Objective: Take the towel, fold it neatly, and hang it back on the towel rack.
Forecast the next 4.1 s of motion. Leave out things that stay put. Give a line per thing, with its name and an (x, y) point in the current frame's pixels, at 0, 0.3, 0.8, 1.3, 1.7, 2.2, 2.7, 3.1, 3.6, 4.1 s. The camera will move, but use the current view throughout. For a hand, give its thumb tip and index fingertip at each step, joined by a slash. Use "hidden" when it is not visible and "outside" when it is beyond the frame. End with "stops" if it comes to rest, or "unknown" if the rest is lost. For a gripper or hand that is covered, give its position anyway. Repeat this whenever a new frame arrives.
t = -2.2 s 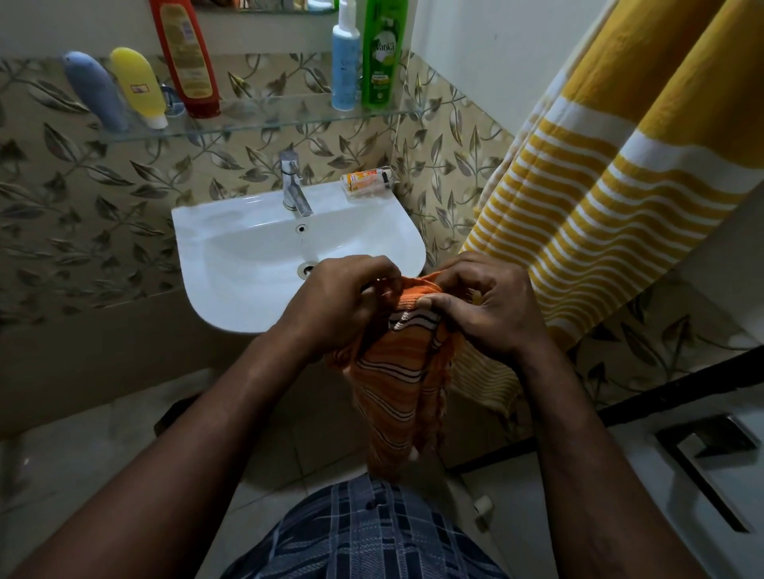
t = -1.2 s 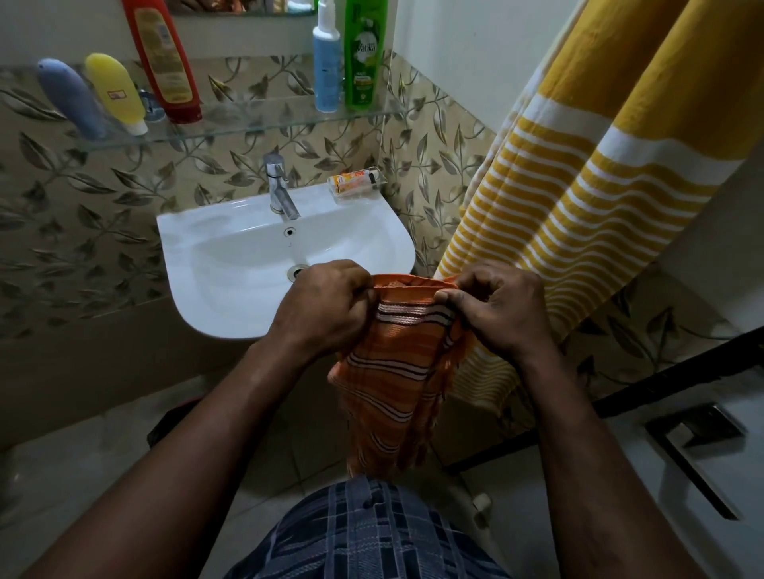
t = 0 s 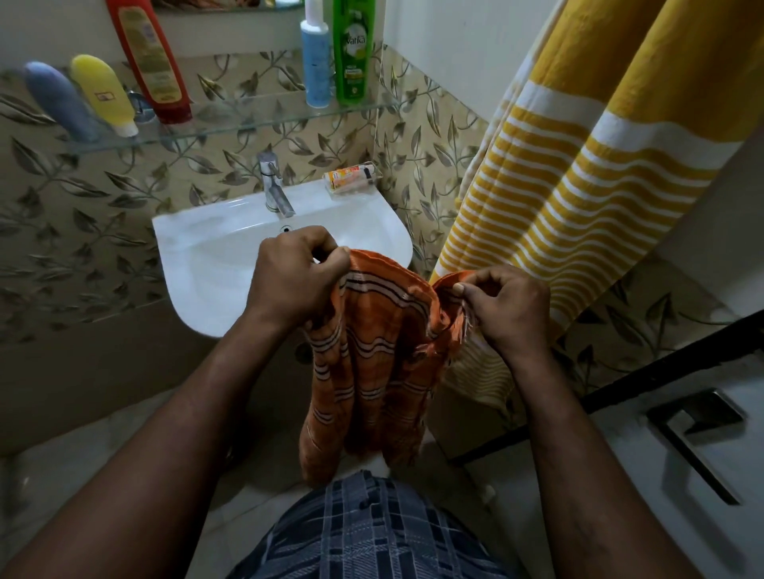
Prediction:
orange striped towel: (376, 356) (379, 356) (363, 366) (356, 396) (366, 378) (387, 333) (376, 358) (362, 359) (389, 353) (396, 367)
left hand: (339, 248)/(337, 265) (289, 238)/(293, 254) (378, 282)/(372, 295) (385, 310)/(379, 315) (382, 309)/(369, 309) (353, 254)/(348, 263) (275, 225)/(279, 232) (288, 237)/(285, 243) (330, 255)/(332, 265) (336, 280)/(352, 276)
right hand: (459, 284)/(466, 286) (488, 277)/(493, 278) (386, 298)/(392, 272) (392, 311)/(380, 285) (413, 287)/(421, 290) (439, 276)/(446, 278) (511, 276)/(506, 273) (508, 280)/(505, 274) (495, 280)/(487, 272) (491, 291)/(484, 285)

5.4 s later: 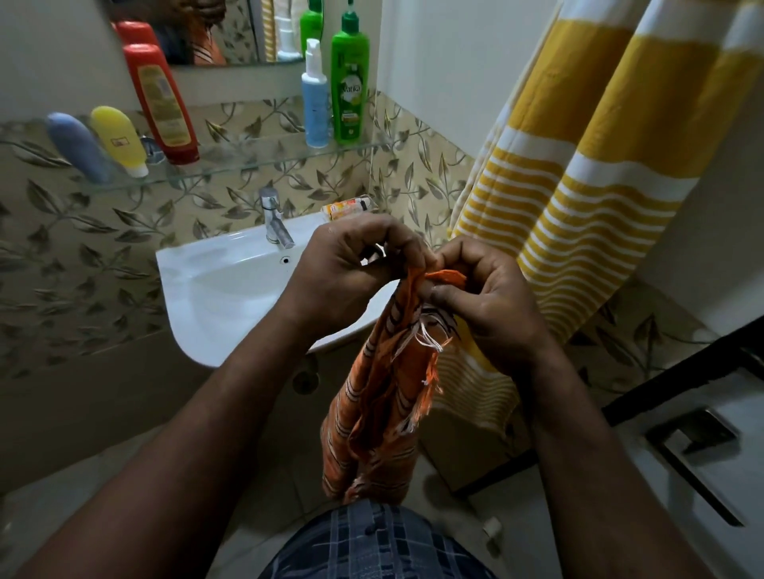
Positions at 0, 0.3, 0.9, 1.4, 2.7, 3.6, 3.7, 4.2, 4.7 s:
orange striped towel: (382, 388) (383, 384) (393, 369) (393, 379) (395, 379) (396, 380) (400, 382) (411, 382) (415, 384)
left hand: (413, 265)/(417, 260) (412, 248)/(403, 262) (369, 236)/(378, 244) (376, 238)/(389, 253) (413, 268)/(425, 268) (413, 293)/(405, 268) (404, 293)/(402, 271) (406, 295)/(414, 292) (396, 331)/(414, 318)
right hand: (421, 287)/(430, 272) (420, 275)/(431, 270) (453, 275)/(461, 266) (430, 322)/(428, 315) (433, 267)/(447, 260) (427, 276)/(433, 269) (428, 274)/(433, 267) (450, 273)/(456, 264) (457, 271)/(464, 262)

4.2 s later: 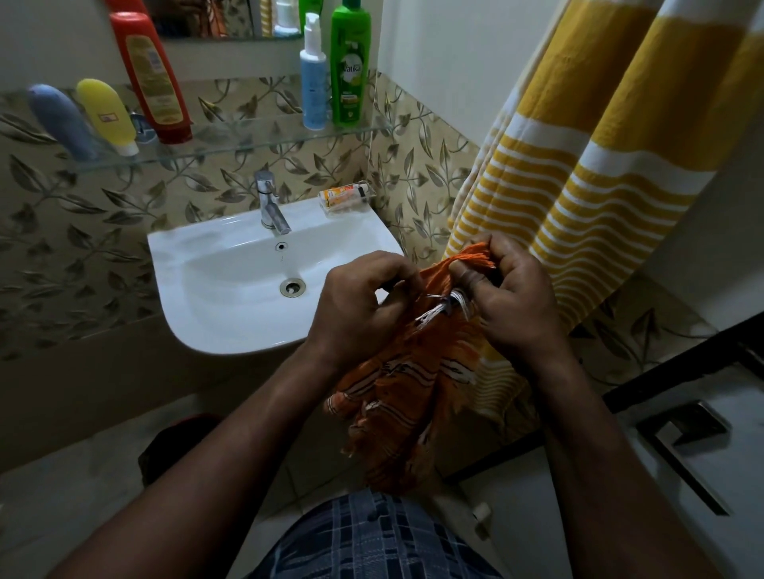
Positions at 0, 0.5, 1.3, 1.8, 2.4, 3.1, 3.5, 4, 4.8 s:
orange striped towel: (409, 372) (413, 374) (422, 360) (443, 345) (410, 358) (423, 373) (419, 374) (415, 368) (400, 346)
left hand: (406, 284)/(414, 281) (394, 320)/(412, 308) (365, 348)/(358, 349) (348, 352)/(343, 350) (302, 295)/(301, 303) (309, 317)/(303, 321) (319, 302)/(309, 312) (311, 293)/(310, 291) (312, 264)/(312, 274)
right hand: (452, 262)/(458, 253) (459, 260)/(466, 251) (516, 243)/(523, 244) (520, 236)/(528, 234) (524, 286)/(522, 281) (530, 294)/(524, 279) (533, 299)/(530, 286) (535, 298)/(533, 287) (510, 301)/(505, 292)

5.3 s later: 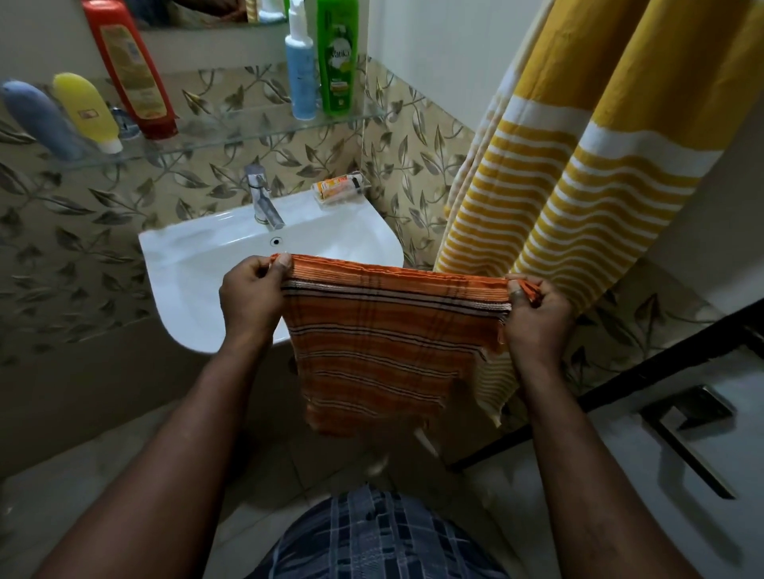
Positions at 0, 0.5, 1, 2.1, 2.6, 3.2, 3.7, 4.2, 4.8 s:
orange striped towel: (384, 340) (389, 343) (404, 350) (394, 318) (404, 323) (388, 321) (378, 328) (371, 331) (376, 314)
left hand: (283, 252)/(289, 273) (289, 243)/(291, 265) (315, 219)/(324, 232) (416, 207)/(410, 201) (420, 203)/(417, 228) (384, 225)/(397, 241) (389, 235)/(400, 235) (373, 237)/(389, 228) (321, 272)/(330, 249)
right hand: (514, 283)/(511, 274) (519, 281)/(516, 273) (513, 246)/(514, 239) (420, 206)/(406, 194) (434, 203)/(434, 204) (417, 220)/(420, 216) (414, 216)/(416, 218) (402, 212)/(394, 230) (423, 209)/(425, 221)

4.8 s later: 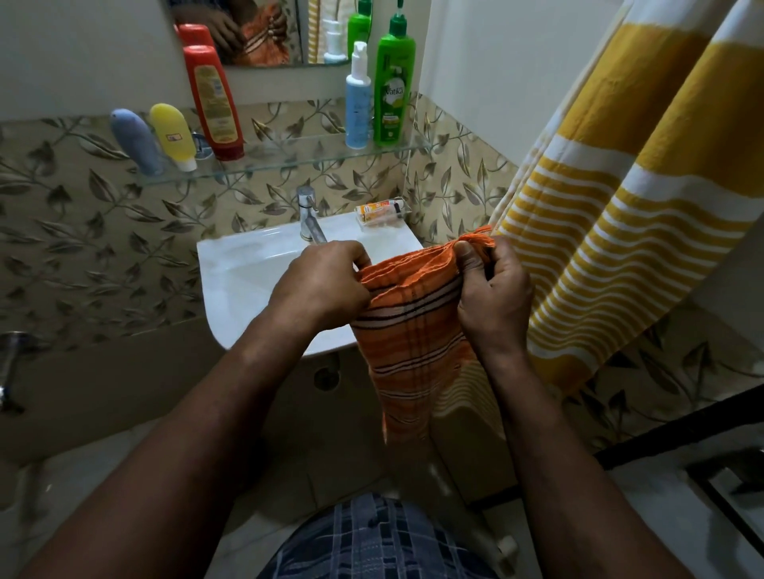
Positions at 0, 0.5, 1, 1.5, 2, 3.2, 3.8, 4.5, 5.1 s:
orange striped towel: (412, 334) (411, 337) (425, 343) (432, 355) (432, 348) (440, 346) (429, 330) (427, 295) (414, 247)
left hand: (364, 289)/(373, 269) (371, 280)/(396, 270) (376, 291)/(360, 295) (411, 312)/(386, 308) (395, 299)/(394, 294) (411, 268)/(400, 275) (372, 209)/(370, 197) (401, 184)/(407, 176) (381, 159)/(393, 138)
right hand: (465, 238)/(466, 249) (476, 239)/(475, 256) (480, 248)/(479, 263) (495, 256)/(488, 264) (505, 266)/(499, 271) (522, 256)/(517, 265) (521, 208)/(503, 232) (485, 184)/(483, 192) (457, 150)/(467, 123)

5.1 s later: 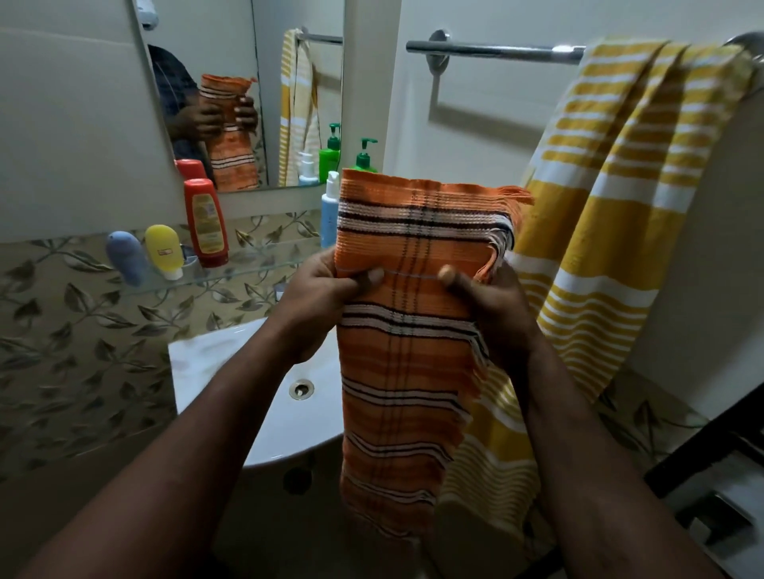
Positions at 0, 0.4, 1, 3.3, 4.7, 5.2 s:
orange striped towel: (408, 346) (381, 347) (416, 172) (419, 172) (379, 149) (382, 146)
left hand: (375, 278)/(383, 261) (369, 273)/(367, 228) (400, 60)/(392, 18) (423, 55)/(406, 36) (417, 1)/(412, 17) (392, 64)/(407, 57)
right hand: (436, 271)/(439, 250) (421, 251)/(427, 236) (466, 3)/(472, 3) (465, 24)/(476, 50) (412, 45)/(426, 66) (403, 24)/(413, 62)

